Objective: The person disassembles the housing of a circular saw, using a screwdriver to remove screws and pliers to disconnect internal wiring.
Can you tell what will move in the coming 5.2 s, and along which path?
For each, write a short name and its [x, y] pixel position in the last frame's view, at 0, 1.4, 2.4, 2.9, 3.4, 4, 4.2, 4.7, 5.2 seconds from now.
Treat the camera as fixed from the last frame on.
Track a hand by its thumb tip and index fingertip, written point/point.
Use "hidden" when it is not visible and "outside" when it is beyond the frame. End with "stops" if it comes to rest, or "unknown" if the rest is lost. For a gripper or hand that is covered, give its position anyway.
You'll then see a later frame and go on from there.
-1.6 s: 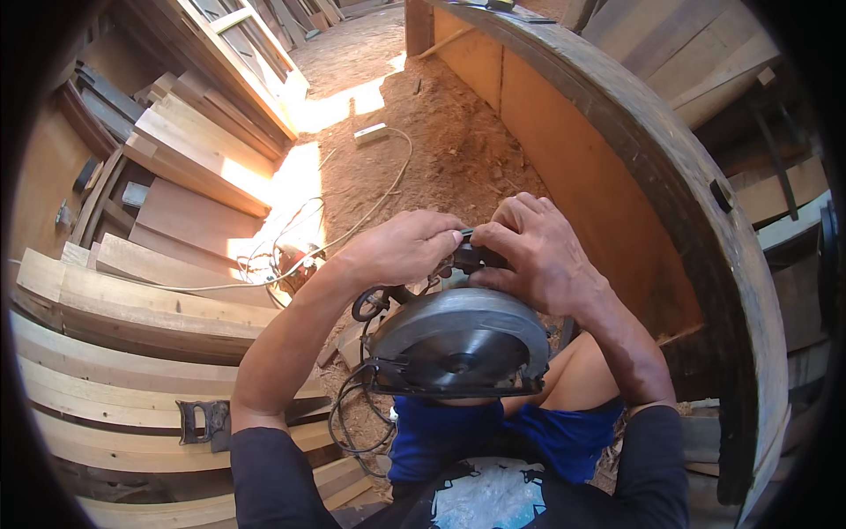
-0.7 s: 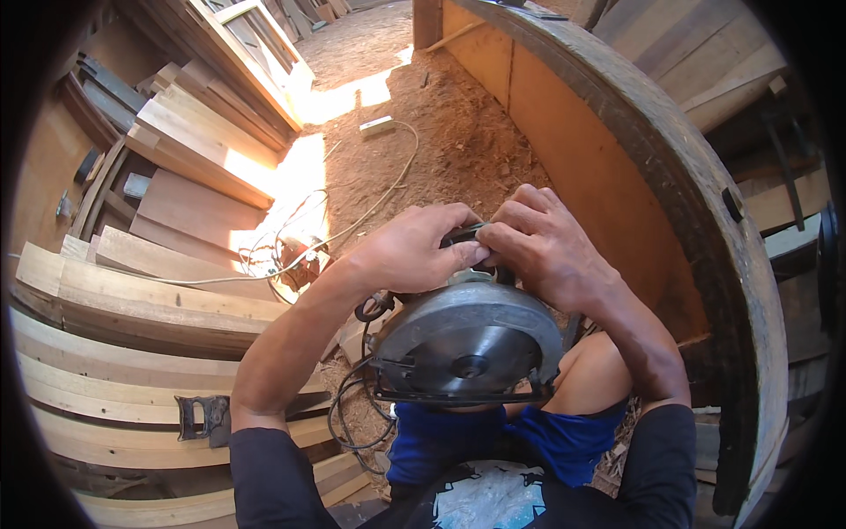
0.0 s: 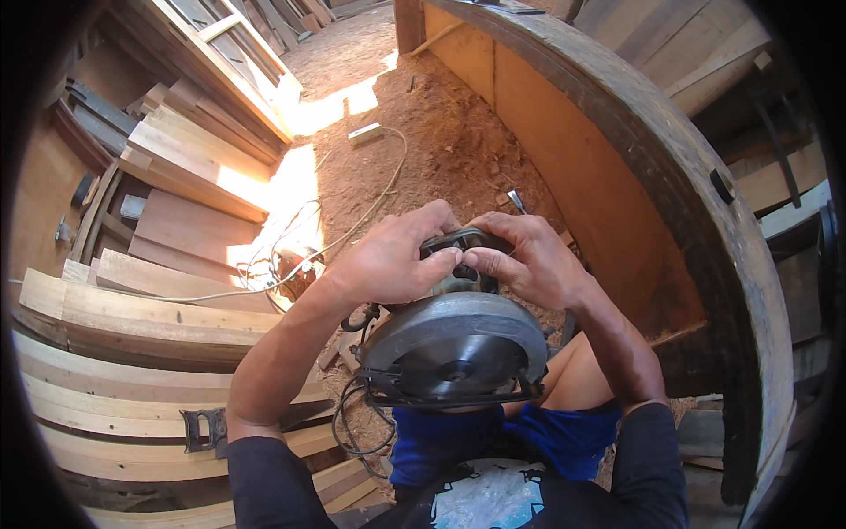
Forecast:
left hand: [457, 256]/[449, 237] [428, 271]/[444, 253] [458, 265]/[453, 254] [454, 255]/[451, 250] [452, 249]/[447, 259] [437, 257]/[443, 250] [438, 261]/[444, 252] [452, 242]/[445, 247] [458, 256]/[464, 260]
right hand: [472, 258]/[468, 244] [461, 304]/[473, 279] [472, 298]/[492, 281] [472, 284]/[482, 274] [470, 276]/[485, 268] [477, 268]/[483, 250] [476, 280]/[487, 271] [477, 269]/[484, 256] [484, 288]/[469, 257]

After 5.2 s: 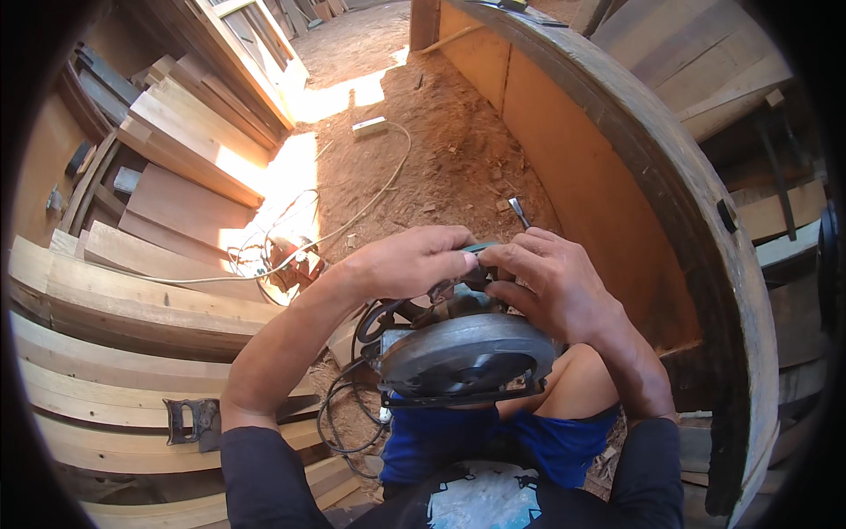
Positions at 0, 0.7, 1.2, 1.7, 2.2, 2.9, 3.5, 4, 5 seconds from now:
teal circular saw: [465, 331] [464, 338] [468, 348] [470, 359] [479, 366] [487, 365] [481, 364] [474, 362] [466, 364]
left hand: [471, 259]/[474, 263] [471, 270]/[477, 265] [475, 306]/[483, 274] [481, 333]/[494, 291] [488, 350]/[490, 301] [466, 365]/[480, 346] [470, 355]/[471, 330] [464, 343]/[461, 330] [462, 347]/[459, 325]
right hand: [496, 293]/[485, 262] [501, 301]/[493, 274] [515, 315]/[510, 292] [526, 339]/[516, 316] [522, 343]/[525, 327] [522, 350]/[516, 333] [503, 343]/[514, 331] [490, 358]/[507, 334] [493, 355]/[501, 340]

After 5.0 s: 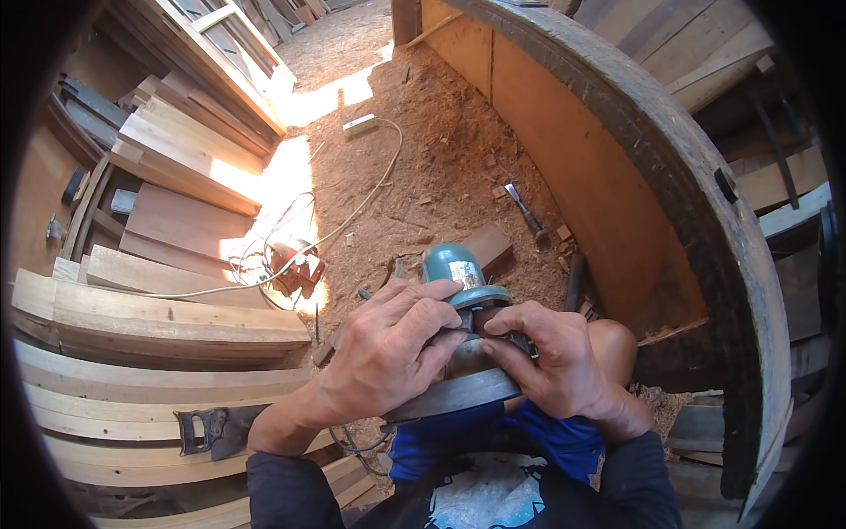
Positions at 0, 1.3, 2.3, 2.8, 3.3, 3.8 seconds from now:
teal circular saw: [460, 357] [453, 345] [455, 337] [452, 332] stops
left hand: [455, 340]/[450, 318] [439, 313]/[434, 276] [439, 273]/[457, 261] [434, 270]/[454, 258] [445, 271]/[453, 249] [422, 231]/[456, 251]
right hand: [488, 347]/[494, 331] [457, 316]/[456, 280] [492, 288]/[480, 249] [497, 297]/[493, 276] [500, 291]/[500, 260] [493, 284]/[486, 245]

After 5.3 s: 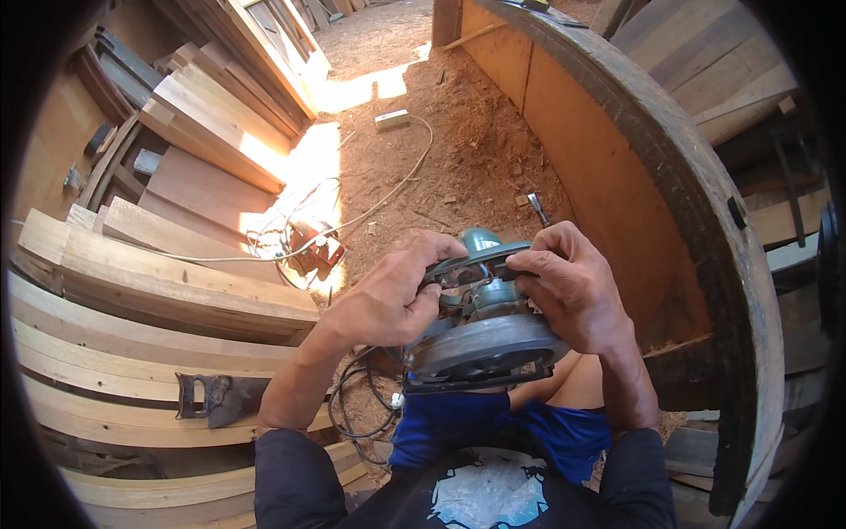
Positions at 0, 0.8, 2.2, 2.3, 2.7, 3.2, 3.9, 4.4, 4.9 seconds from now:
teal circular saw: [485, 317] [483, 318] [495, 313] [494, 312] [487, 320] [488, 318] [488, 313] [465, 311] [392, 326]
left hand: [428, 282]/[456, 249] [435, 294]/[459, 279] [469, 281]/[460, 259] [458, 278]/[453, 253] [457, 292]/[464, 248] [444, 291]/[467, 239] [423, 300]/[464, 242] [401, 300]/[434, 251] [302, 317]/[322, 257]
right hand: [522, 286]/[516, 262] [529, 298]/[504, 278] [536, 271]/[551, 257] [536, 271]/[552, 256] [514, 295]/[515, 273] [524, 286]/[513, 277] [551, 239]/[543, 224] [522, 303]/[526, 301] [497, 328]/[500, 318]

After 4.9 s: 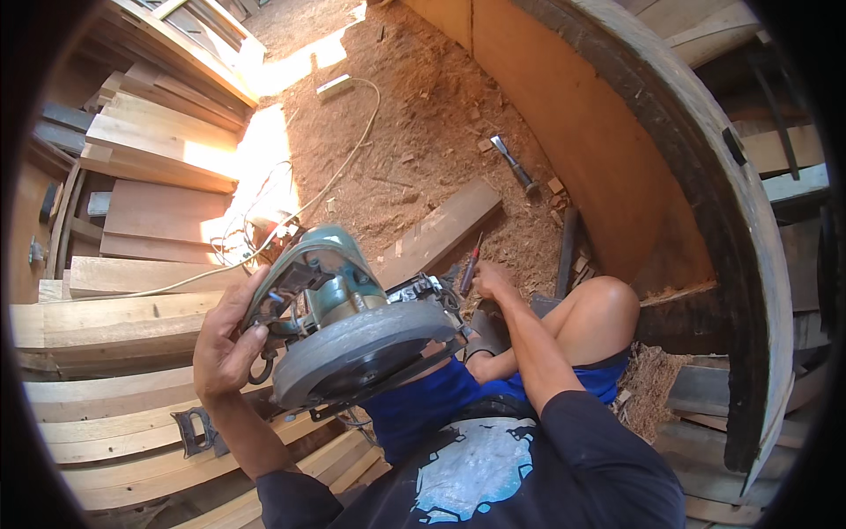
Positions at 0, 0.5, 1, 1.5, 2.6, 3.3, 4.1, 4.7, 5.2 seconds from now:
teal circular saw: [354, 324] [374, 314] [424, 296] [460, 292] [461, 290] [532, 286] stops
screwdriver with red and clear handle: [472, 262] [474, 258] [535, 186] [522, 327] [490, 308] [567, 314] [574, 297] stops
left hand: [260, 336]/[263, 268] [279, 320]/[284, 255] [349, 283]/[366, 221] [404, 278]/[435, 209] [408, 269]/[440, 205] [499, 259]/[534, 207] [494, 256]/[510, 206] [500, 235]/[511, 205] [507, 249]/[526, 241]
right hand: [481, 285]/[482, 273] [461, 289]/[460, 280] [568, 217]/[561, 197] [585, 375]/[589, 330] [553, 360]/[546, 322] [592, 375]/[575, 339] [608, 335]/[623, 316] [607, 346]/[623, 328] [607, 346]/[622, 314]

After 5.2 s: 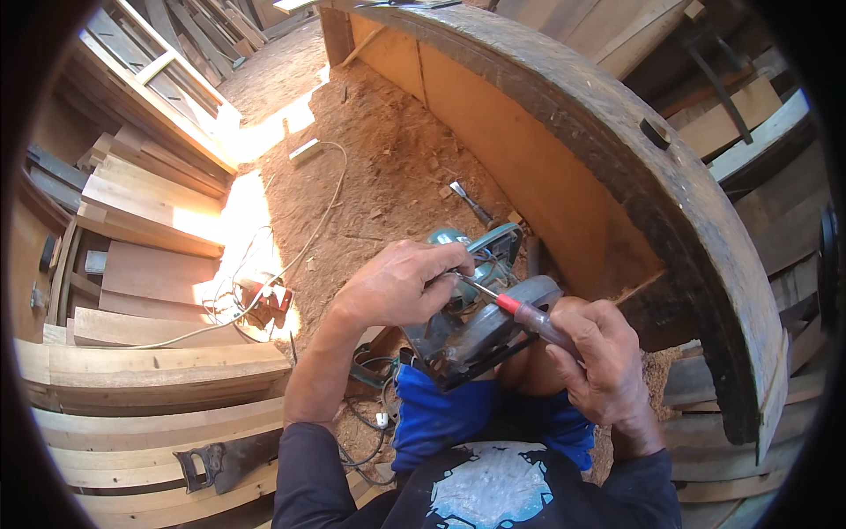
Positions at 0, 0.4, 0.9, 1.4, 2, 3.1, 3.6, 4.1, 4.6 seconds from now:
teal circular saw: [477, 307] [478, 305] [478, 304] [476, 304] [478, 304] [476, 308] [460, 319] stops
screwdriver with red and clear handle: [512, 307] [512, 306] [510, 303] [510, 302] [510, 306] [533, 276] [444, 268] [441, 271] [444, 277]
left hand: [449, 280]/[465, 270] [447, 278]/[456, 267] [444, 276]/[453, 269] [443, 276]/[453, 268] [444, 275]/[452, 268] [446, 284]/[454, 277] [449, 281]/[451, 264] [442, 279]/[449, 256] [448, 278]/[453, 256]
right hand: [553, 350]/[557, 317] [546, 346]/[553, 315] [553, 341]/[562, 318] [551, 350]/[555, 318] [549, 354]/[554, 322] [530, 301]/[543, 297] [465, 285]/[481, 279] [469, 286]/[481, 273] [473, 291]/[486, 282]

